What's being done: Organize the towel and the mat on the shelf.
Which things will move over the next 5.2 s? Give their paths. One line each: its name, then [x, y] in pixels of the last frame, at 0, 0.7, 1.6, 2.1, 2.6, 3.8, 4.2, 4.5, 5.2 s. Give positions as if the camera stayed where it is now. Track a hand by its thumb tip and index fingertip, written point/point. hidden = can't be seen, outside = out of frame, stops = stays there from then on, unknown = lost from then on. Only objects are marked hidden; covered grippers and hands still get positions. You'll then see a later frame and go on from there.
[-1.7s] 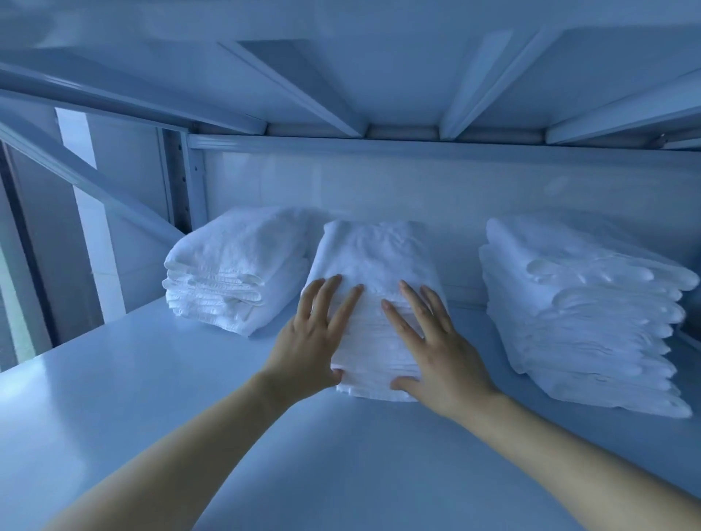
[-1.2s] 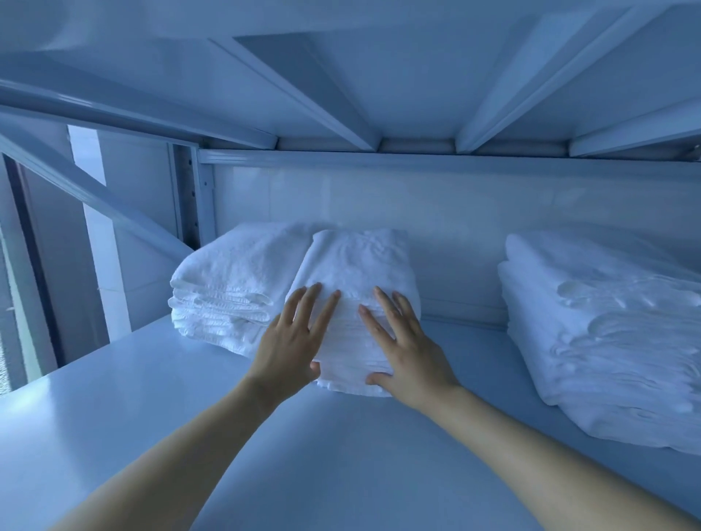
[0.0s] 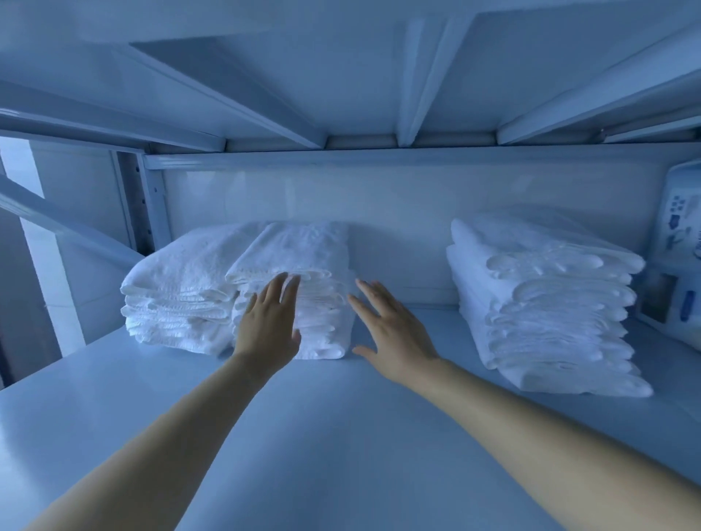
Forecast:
tall stack of folded white towels: [548, 301] [548, 301] [536, 294] [500, 295] [493, 292] [493, 290] [493, 291] [479, 294] [422, 304]
left hand: [294, 326]/[295, 272] [560, 370]/[555, 331] [514, 392]/[538, 352] [446, 398]/[476, 372] [472, 373]/[470, 341] [458, 368]/[476, 333] [463, 373]/[481, 344] [448, 377]/[466, 352] [381, 400]/[407, 366]
right hand: [353, 342]/[349, 289] [604, 376]/[593, 322] [601, 373]/[585, 318] [565, 372]/[534, 321] [549, 372]/[532, 321] [552, 373]/[538, 321] [552, 375]/[535, 321] [536, 379]/[512, 324] [477, 391]/[452, 339]

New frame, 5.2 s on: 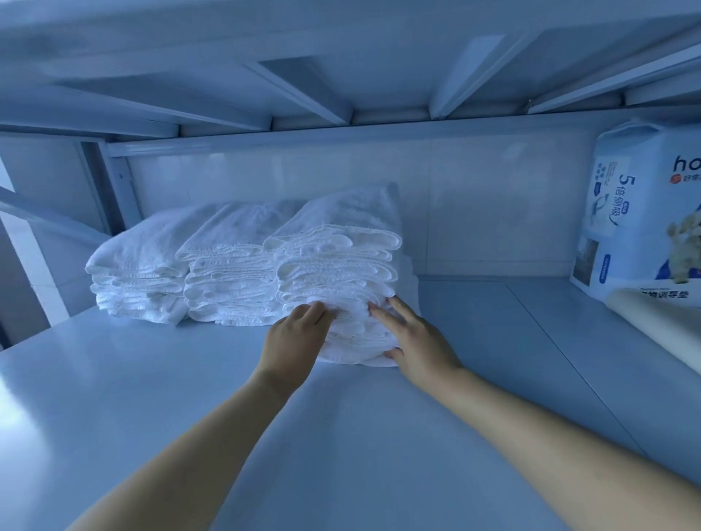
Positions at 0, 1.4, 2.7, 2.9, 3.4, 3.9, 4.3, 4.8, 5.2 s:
tall stack of folded white towels: [340, 274] [332, 261] [332, 261] [332, 261] [332, 261] [332, 261] [340, 259] [348, 261] [348, 261]
left hand: [302, 357]/[325, 328] [248, 331]/[256, 294] [188, 311]/[188, 275] [180, 312]/[171, 260] [174, 302]/[178, 257] [310, 321]/[320, 296] [280, 332]/[318, 306] [296, 324]/[312, 299] [308, 322]/[317, 299]
right hand: [389, 348]/[367, 304] [317, 326]/[295, 296] [250, 302]/[230, 285] [238, 300]/[212, 269] [279, 327]/[257, 293] [357, 322]/[339, 290] [367, 321]/[338, 297] [362, 327]/[338, 300] [360, 332]/[350, 307]

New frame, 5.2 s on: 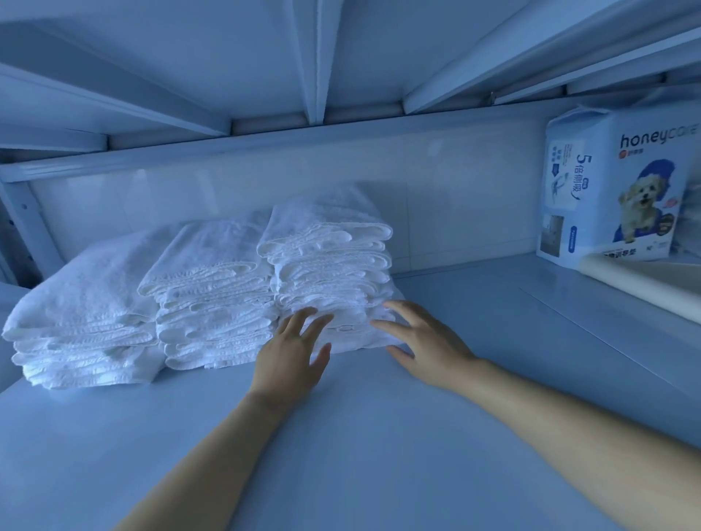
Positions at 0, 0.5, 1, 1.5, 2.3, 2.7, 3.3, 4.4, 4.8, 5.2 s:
left hand: [328, 344]/[331, 317] [456, 355]/[448, 336] outside unknown
right hand: [390, 343]/[372, 318] [501, 366]/[483, 337] outside unknown

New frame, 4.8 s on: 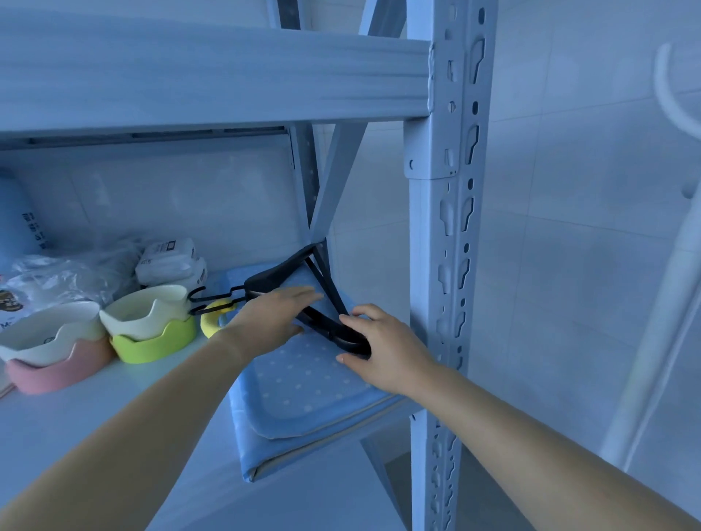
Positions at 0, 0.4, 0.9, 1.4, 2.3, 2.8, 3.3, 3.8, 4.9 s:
bunch of black clothes hangers: [298, 296] [292, 298] [291, 293] [281, 280] [273, 277] [279, 283] [279, 283] [279, 283] [274, 276]
folded blue polka-dot mat: [307, 367] [307, 367] [307, 367] [307, 367] [307, 367] [307, 367] [306, 351] [300, 337] [288, 332]
curved yellow banana-shaped toy: [210, 322] [231, 332] [237, 331] [227, 317] [226, 315] [212, 298] stops
left hand: [304, 325]/[321, 292] [243, 327]/[250, 299] [244, 317]/[245, 294] [241, 314]/[245, 301] [246, 318]/[253, 307] [301, 362]/[302, 347] [319, 424]/[312, 378] [309, 394]/[301, 357] [317, 365]/[307, 338]
right hand: [337, 352]/[338, 310] [344, 337]/[348, 328] [359, 339]/[339, 310] [339, 323]/[322, 298] [329, 317]/[319, 284] [337, 356]/[331, 333] [343, 414]/[331, 365] [331, 386]/[320, 345] [321, 312]/[314, 288]

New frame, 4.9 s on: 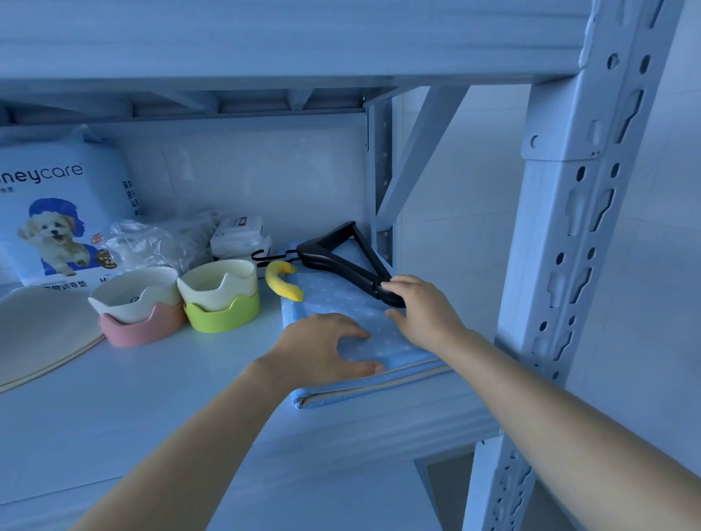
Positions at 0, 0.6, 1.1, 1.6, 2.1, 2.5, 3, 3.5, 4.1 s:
bunch of black clothes hangers: [343, 263] [341, 259] [342, 259] [338, 255] [331, 251] [330, 247] [323, 248] [321, 248] [326, 251]
folded blue polka-dot mat: [350, 323] [348, 318] [336, 303] [330, 307] stops
left hand: [383, 367]/[372, 334] [379, 359]/[370, 326] [366, 344]/[357, 315] [356, 314]/[353, 309] [330, 274]/[344, 253] [329, 264]/[341, 269] [334, 270]/[337, 271] [323, 268]/[337, 266] [336, 273]/[351, 261]
right hand: [388, 307]/[382, 280] [394, 302]/[380, 282] [386, 291]/[382, 274] [369, 284]/[374, 276] [355, 273]/[366, 274] [355, 283]/[366, 285] [360, 287]/[364, 285] [358, 284]/[363, 288] [354, 285]/[358, 264]

